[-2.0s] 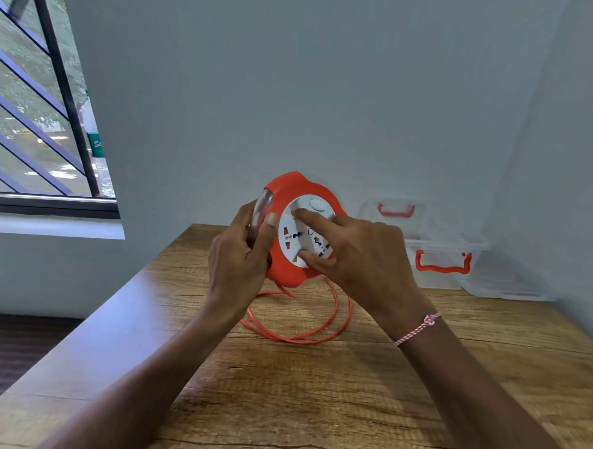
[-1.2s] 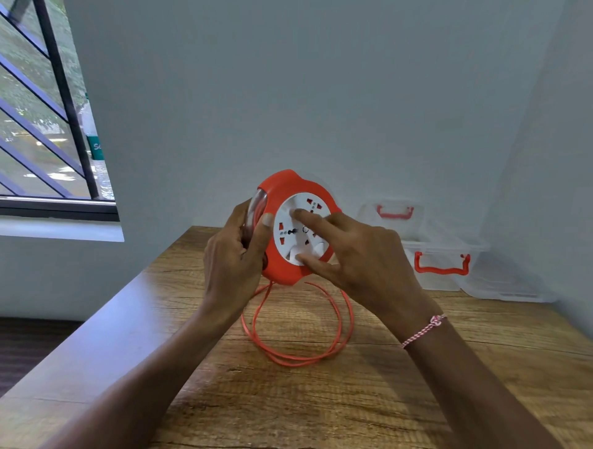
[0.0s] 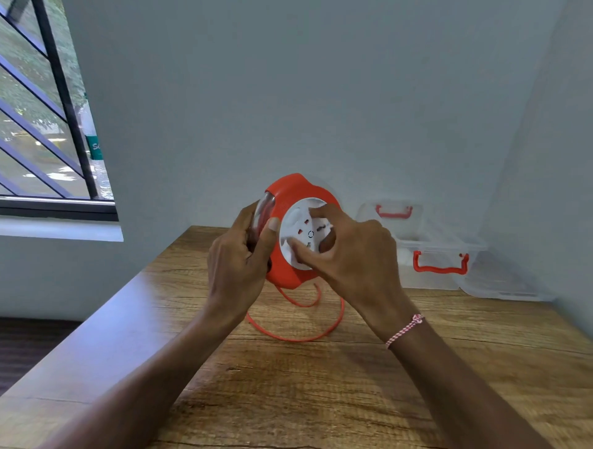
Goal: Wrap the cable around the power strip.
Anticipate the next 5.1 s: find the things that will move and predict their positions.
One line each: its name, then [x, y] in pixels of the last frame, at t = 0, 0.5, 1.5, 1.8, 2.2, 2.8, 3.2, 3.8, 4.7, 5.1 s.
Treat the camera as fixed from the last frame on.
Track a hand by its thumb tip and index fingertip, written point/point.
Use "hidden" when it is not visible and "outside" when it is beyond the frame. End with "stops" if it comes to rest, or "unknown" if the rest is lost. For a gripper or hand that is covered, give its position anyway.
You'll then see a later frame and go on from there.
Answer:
right hand: [289, 237]/[313, 207] [299, 245]/[305, 206] [298, 254]/[298, 208] [287, 238]/[316, 212] [302, 231]/[324, 209] [288, 240]/[314, 206] [305, 216]/[330, 224] [289, 249]/[308, 207] [294, 250]/[301, 207] [304, 210]/[324, 219]

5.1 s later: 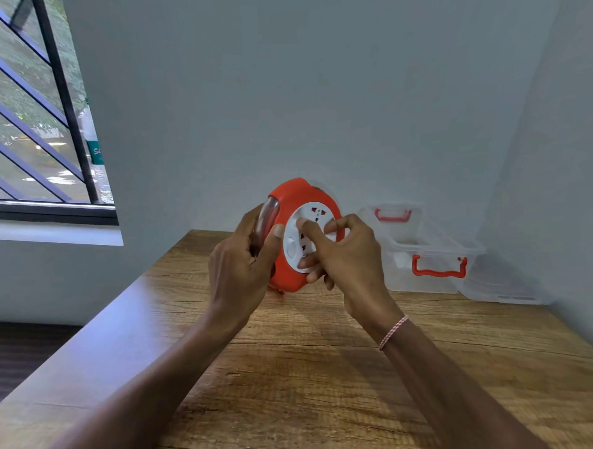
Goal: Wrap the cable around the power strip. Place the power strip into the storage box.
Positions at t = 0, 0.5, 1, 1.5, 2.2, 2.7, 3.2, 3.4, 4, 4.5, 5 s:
orange and white round power strip reel: [302, 235] [296, 232] [304, 237] [293, 228] [270, 212] [263, 203] [309, 165] [325, 126] [377, 118] [452, 173] [424, 178]
clear storage box with red latches: [420, 254] [420, 254] [420, 254] [420, 254] [420, 254] [420, 254] [420, 254] [420, 254] [420, 254] [415, 252] [387, 255]
left hand: [277, 224]/[266, 196] [267, 217]/[264, 195] [278, 225]/[269, 198] [253, 212]/[266, 222] [244, 221]/[249, 216] [235, 205]/[237, 207] [283, 151]/[284, 162] [298, 100]/[297, 120] [348, 103]/[348, 114] [367, 192]/[358, 203] [335, 224]/[334, 220]
right hand: [304, 215]/[324, 223] [294, 255]/[295, 208] [295, 226]/[326, 218] [339, 206]/[350, 208] [346, 230]/[353, 217] [371, 243]/[382, 219] [330, 173]/[328, 180] [355, 115]/[332, 151] [395, 110]/[397, 122] [465, 166]/[476, 179] [434, 174]/[441, 180]

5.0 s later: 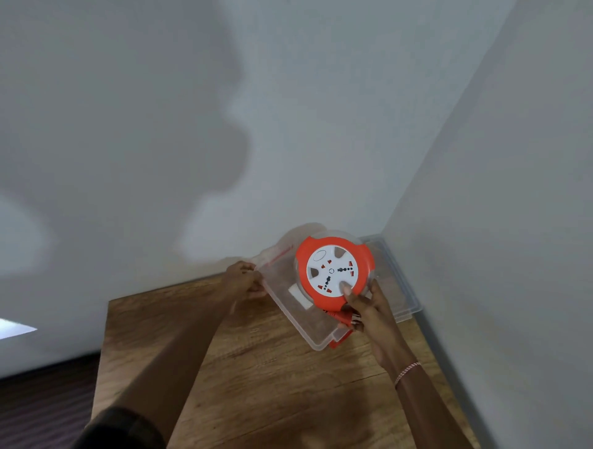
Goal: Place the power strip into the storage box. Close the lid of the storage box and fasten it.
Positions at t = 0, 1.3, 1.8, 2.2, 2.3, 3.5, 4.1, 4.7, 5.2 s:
orange and white round power strip reel: [333, 272] [229, 348] [237, 348] stops
clear storage box with red latches: [309, 293] [230, 347] [230, 347] [234, 346] [239, 347] stops
clear plastic lid: [392, 280] [392, 280] [392, 280] [392, 280] [392, 280] [375, 280] [324, 283] [240, 340] [240, 343]
left hand: [259, 286]/[257, 278] [177, 411]/[178, 413] [173, 392]/[169, 385] [170, 377]/[182, 377] [174, 379]/[183, 381] [361, 350]/[335, 309] [257, 250]/[281, 259] [170, 360]/[180, 365] [174, 361]/[183, 371]
right hand: [339, 288]/[348, 270] [244, 347]/[246, 320] [252, 315]/[252, 304] [289, 329]/[288, 312] [293, 330]/[291, 316] [399, 323]/[399, 323] [377, 296]/[385, 294] [295, 332]/[299, 304] [290, 336]/[296, 308]

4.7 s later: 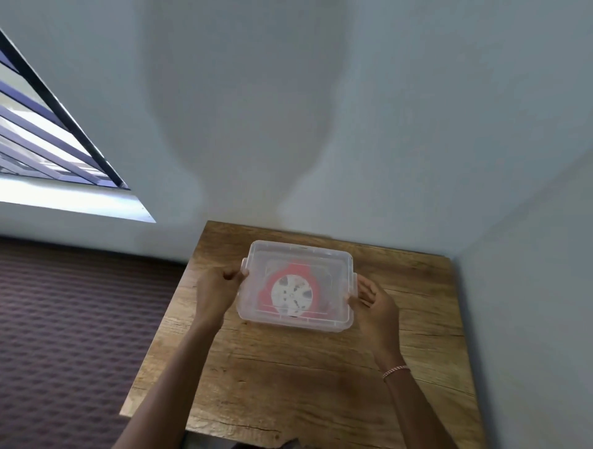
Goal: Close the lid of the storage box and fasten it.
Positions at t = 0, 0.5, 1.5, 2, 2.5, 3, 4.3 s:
orange and white round power strip reel: [292, 293] [292, 293] [292, 293] [292, 293] [292, 293] [296, 276] [297, 244]
clear storage box with red latches: [296, 294] [296, 294] [294, 293] [293, 293] [293, 291] [297, 275] [298, 247]
clear plastic lid: [297, 284] [294, 288] [294, 289] [293, 289] [294, 287] [298, 269] [299, 240]
left hand: [244, 272]/[250, 279] [244, 277]/[248, 287] [243, 283]/[246, 287] [243, 283]/[245, 294] [248, 283]/[252, 271] [251, 280]/[250, 258] [274, 249]/[262, 218]
right hand: [347, 295]/[358, 275] [340, 300]/[352, 280] [339, 303]/[346, 289] [344, 300]/[341, 298] [339, 300]/[345, 286] [337, 300]/[356, 283] [326, 262]/[351, 238]

